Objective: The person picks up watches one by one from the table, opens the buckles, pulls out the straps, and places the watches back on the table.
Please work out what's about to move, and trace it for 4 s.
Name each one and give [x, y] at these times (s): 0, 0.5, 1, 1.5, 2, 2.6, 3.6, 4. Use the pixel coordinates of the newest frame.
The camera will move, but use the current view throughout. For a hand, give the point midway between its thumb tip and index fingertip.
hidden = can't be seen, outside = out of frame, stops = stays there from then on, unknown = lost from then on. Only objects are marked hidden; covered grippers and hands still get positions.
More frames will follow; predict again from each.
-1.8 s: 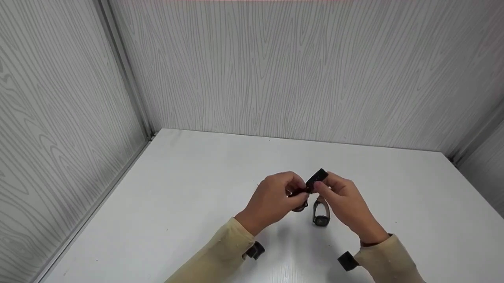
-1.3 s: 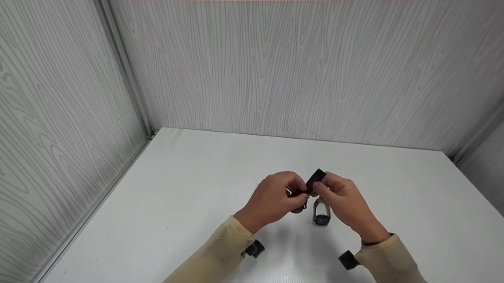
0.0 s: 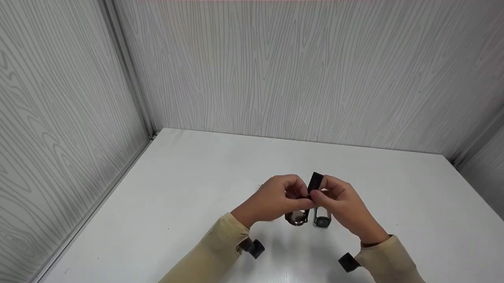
black strap watch: [297, 218] [299, 217] [302, 213] [303, 212] [306, 208] [305, 209] [306, 206] [309, 203]
left hand: [306, 198] [304, 192] [303, 188] [308, 190] [307, 183] [306, 187] [301, 178] [298, 174]

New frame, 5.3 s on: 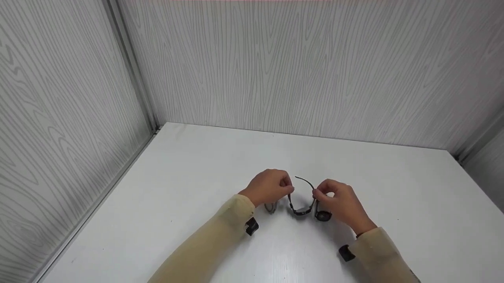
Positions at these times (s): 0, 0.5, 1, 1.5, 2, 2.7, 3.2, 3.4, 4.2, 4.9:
brown strap watch: [324, 215] [324, 215] [324, 215] [324, 215] [324, 215] [321, 212] [316, 191] [304, 194] [305, 198] [307, 209]
left hand: [288, 185] [284, 186] [285, 167] [279, 169] [278, 183] [282, 190] [290, 181] [296, 174] [303, 181] [308, 188]
right hand: [310, 190] [311, 189] [322, 183] [328, 192] [330, 204] [327, 208] [322, 189] [314, 193] [313, 175] [309, 184]

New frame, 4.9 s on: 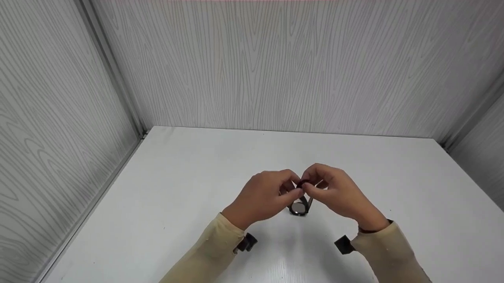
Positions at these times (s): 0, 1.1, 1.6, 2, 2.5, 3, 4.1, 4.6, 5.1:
brown strap watch: [298, 207] [293, 205] [292, 203] [291, 202] [293, 200] [296, 197] [298, 193] [298, 193] [296, 199]
right hand: [299, 181] [294, 182] [295, 179] [297, 180] [297, 178] [297, 174] stops

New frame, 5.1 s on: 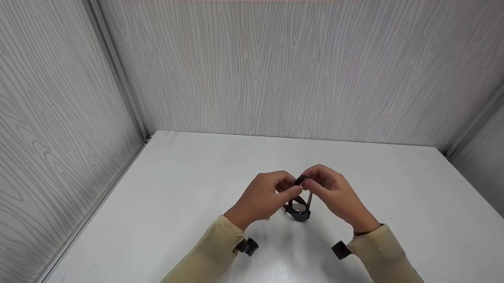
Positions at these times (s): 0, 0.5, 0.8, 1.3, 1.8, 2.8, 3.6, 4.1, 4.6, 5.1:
brown strap watch: [298, 205] [303, 211] [301, 211] [297, 213] [302, 212] [282, 223] [287, 225] [294, 222] [282, 224] [286, 220]
left hand: [298, 186] [299, 187] [300, 187] [300, 190] [300, 188] [294, 200] [296, 201] [297, 194] [294, 200] [298, 197]
right hand: [298, 178] [299, 180] [298, 182] [300, 185] [298, 181] [297, 201] [302, 198] [303, 189] [297, 201] [301, 197]

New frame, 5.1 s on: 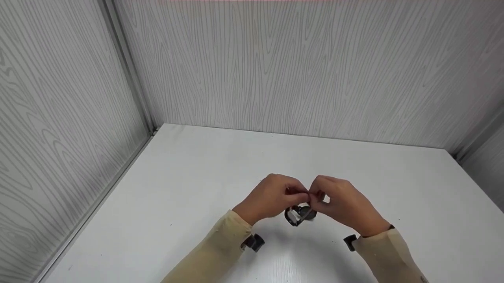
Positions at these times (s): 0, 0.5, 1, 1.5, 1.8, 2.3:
brown strap watch: [293, 218] [292, 215] [291, 211] [290, 215] [290, 213] [296, 199]
left hand: [306, 194] [306, 190] [306, 191] [307, 193] [307, 191] [305, 181]
right hand: [310, 195] [309, 189] [308, 193] [309, 195] [309, 191] [311, 181]

